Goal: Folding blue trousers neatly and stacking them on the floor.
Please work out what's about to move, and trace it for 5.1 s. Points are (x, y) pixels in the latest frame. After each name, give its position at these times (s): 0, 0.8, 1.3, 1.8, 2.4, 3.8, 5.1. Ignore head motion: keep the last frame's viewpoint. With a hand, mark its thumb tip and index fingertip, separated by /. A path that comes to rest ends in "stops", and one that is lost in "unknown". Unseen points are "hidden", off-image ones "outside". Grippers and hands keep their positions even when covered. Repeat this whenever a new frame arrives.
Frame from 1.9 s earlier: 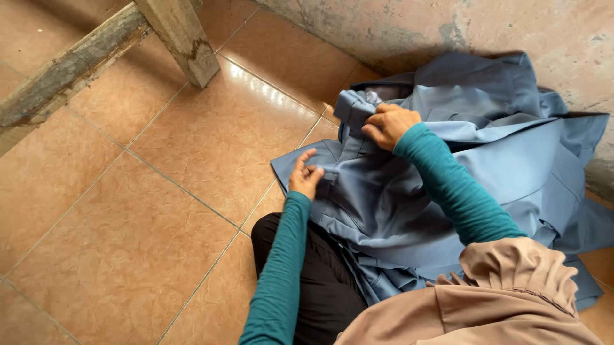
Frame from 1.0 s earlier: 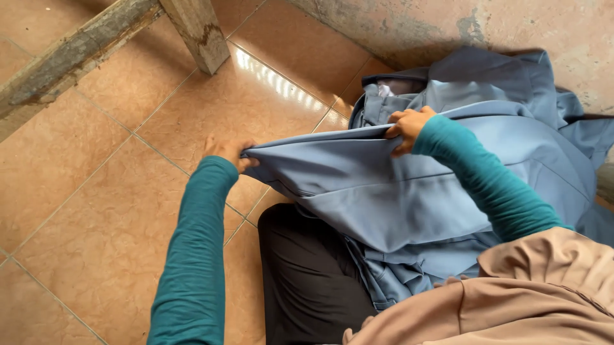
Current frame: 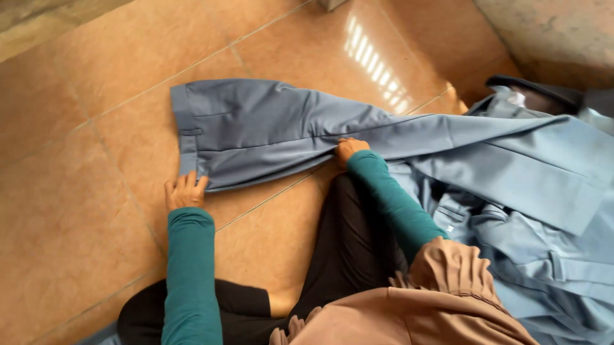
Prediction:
blue trousers: (355, 129) (177, 203) (137, 214) (144, 212) (156, 225) (148, 230) (192, 212)
left hand: (202, 176)/(202, 182) (184, 241)/(184, 232) (79, 242)/(79, 220) (116, 290)/(118, 270) (210, 210)/(199, 195) (227, 214)/(211, 198) (304, 185)/(308, 180)
right hand: (337, 157)/(341, 153) (194, 230)/(194, 228) (321, 124)/(320, 127) (330, 158)/(321, 159) (315, 149)/(323, 127) (282, 153)/(286, 137) (312, 124)/(310, 98)

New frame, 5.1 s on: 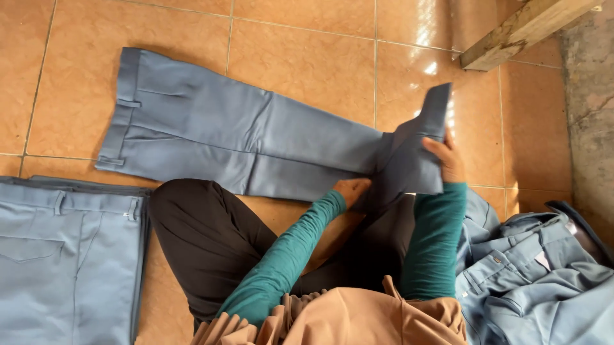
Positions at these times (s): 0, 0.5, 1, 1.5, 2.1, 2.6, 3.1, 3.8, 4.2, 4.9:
blue trousers: (273, 144) (244, 139) (235, 133) (245, 135) (268, 139) (282, 148) (301, 147) (309, 146) stops
left hand: (369, 183)/(369, 181) (279, 161)/(266, 156) (303, 167)/(298, 147) (295, 171)/(282, 146) (302, 213)/(297, 169) (327, 213)/(320, 215) (335, 222)/(333, 223) (260, 164)/(254, 145) (303, 156)/(300, 139) (312, 147)/(309, 129)
right hand: (429, 140)/(439, 119) (322, 160)/(327, 145) (312, 161)/(317, 145) (369, 167)/(386, 151) (398, 175)/(413, 161) (327, 139)/(348, 112) (347, 184)/(340, 158) (341, 177)/(338, 150) (309, 163)/(311, 143) (328, 141)/(336, 126)

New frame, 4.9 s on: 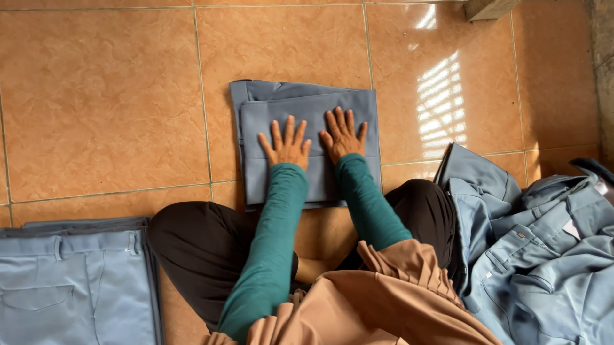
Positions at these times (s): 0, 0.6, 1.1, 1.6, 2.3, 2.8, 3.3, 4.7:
blue trousers: (307, 144) (308, 132) (305, 137) (292, 134) (311, 127) (312, 153) (130, 242) (78, 324)
left hand: (306, 141)/(299, 122) (263, 147)/(238, 129) (267, 154)/(240, 148) (305, 108)/(275, 91) (296, 173)/(286, 183) (302, 188)/(282, 180) (107, 324)/(81, 313) (120, 318)/(80, 324)
right hand: (322, 132)/(329, 113) (337, 138)/(348, 112) (313, 205)/(308, 160) (319, 181)/(319, 166) (337, 167)/(334, 163) (382, 133)/(383, 137) (207, 134)/(202, 112) (127, 293)/(106, 276)

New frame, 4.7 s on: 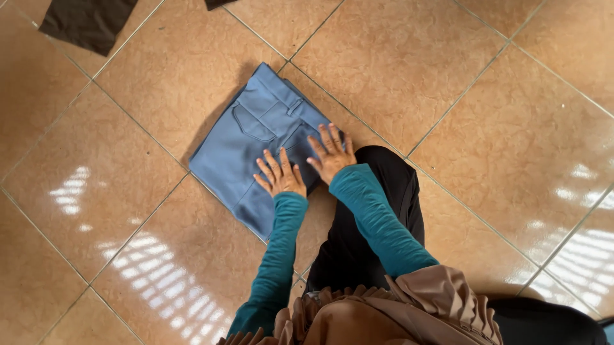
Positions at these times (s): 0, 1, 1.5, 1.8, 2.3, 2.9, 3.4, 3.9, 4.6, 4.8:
left hand: (296, 168)/(281, 149) (367, 136)/(359, 114) (467, 163)/(468, 140) (524, 215)/(531, 196) outside outside outside outside outside outside
right hand: (311, 159)/(312, 138) (375, 140)/(386, 121) (472, 167)/(490, 155) (537, 221)/(561, 216) outside outside outside outside outside outside

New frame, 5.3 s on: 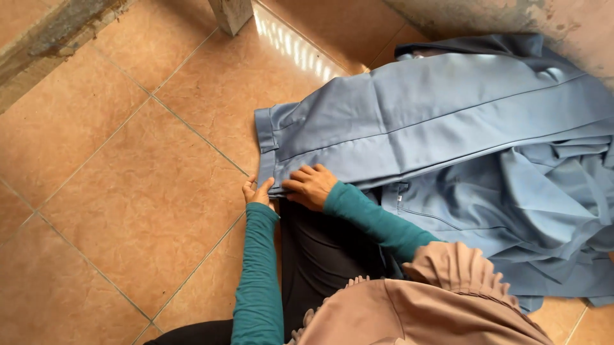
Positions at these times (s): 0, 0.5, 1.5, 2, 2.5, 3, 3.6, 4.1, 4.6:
blue trousers: (432, 115) (382, 127) (206, 220) (131, 260) (113, 288) (150, 284) (150, 290) (153, 286) (149, 294)
left hand: (270, 175)/(251, 176) (196, 189)/(177, 179) (197, 278)/(196, 259) outside/(58, 328) outside (159, 330)/(159, 321) (205, 295)/(202, 292) (211, 297)/(206, 299) (205, 287)/(201, 287)
right hand: (289, 193)/(288, 182) (339, 174)/(319, 160) (211, 259)/(209, 256) (269, 151)/(271, 150) (245, 173)/(239, 176) (287, 176)/(280, 174) (284, 182)/(276, 176) (287, 187)/(285, 189) (270, 186)/(265, 172)

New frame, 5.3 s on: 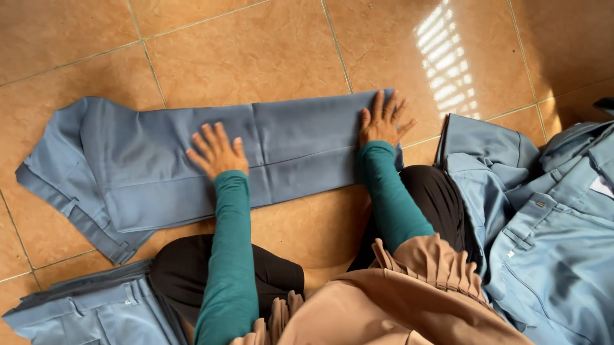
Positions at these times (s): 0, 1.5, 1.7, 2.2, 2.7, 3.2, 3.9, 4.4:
blue trousers: (211, 158) (269, 142) (304, 124) (342, 121) (289, 139) (280, 152) (280, 152) (275, 140)
left hand: (242, 138)/(222, 123) (315, 145)/(298, 134) (343, 132)/(330, 120) (396, 111)/(391, 102) (280, 147)/(271, 140) (305, 148)/(298, 131) (308, 135)/(295, 117) (325, 181)/(294, 163)
right hand: (359, 110)/(374, 93) (394, 123)/(399, 117) (442, 100)/(441, 89) (449, 87)/(454, 68) (367, 111)/(368, 97) (353, 125)/(359, 106) (387, 110)/(401, 91) (395, 126)/(405, 112)

